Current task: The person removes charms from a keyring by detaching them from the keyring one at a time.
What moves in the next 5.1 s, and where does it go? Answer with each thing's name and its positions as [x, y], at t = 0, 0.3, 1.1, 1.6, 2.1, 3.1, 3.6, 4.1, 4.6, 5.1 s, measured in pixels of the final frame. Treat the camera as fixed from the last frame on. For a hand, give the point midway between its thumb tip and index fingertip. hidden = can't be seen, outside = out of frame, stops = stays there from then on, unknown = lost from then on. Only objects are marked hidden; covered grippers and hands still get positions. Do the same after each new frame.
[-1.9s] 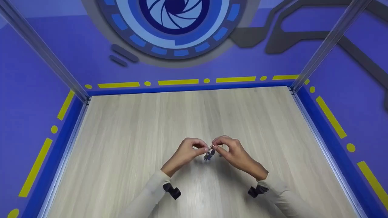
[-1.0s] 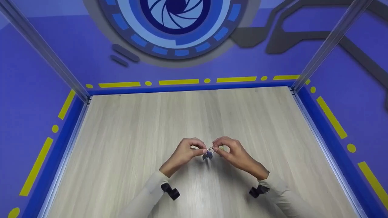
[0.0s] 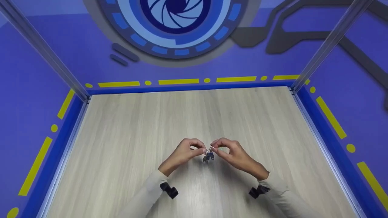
metal keyring with dark charm: [207, 152] [207, 152] [207, 151] [206, 152] [205, 152] [206, 153] [200, 151] stops
right hand: [215, 153] [216, 152] [217, 153] [216, 154] [216, 156] [214, 156] [217, 153] [216, 146] stops

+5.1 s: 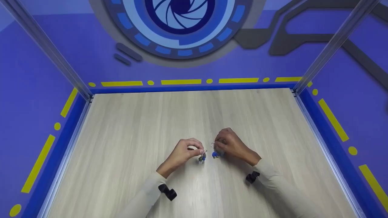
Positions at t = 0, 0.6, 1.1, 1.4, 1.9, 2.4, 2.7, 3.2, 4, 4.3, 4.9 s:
right hand: [217, 145] [210, 154] stops

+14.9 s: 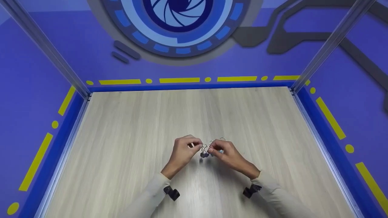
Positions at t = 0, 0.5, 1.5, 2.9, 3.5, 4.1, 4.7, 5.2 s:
blue charm with clasp: [206, 154] [206, 153] [208, 147] stops
right hand: [211, 153] [210, 153] [207, 141] [215, 139] [210, 147] [208, 151] [210, 148] [210, 145]

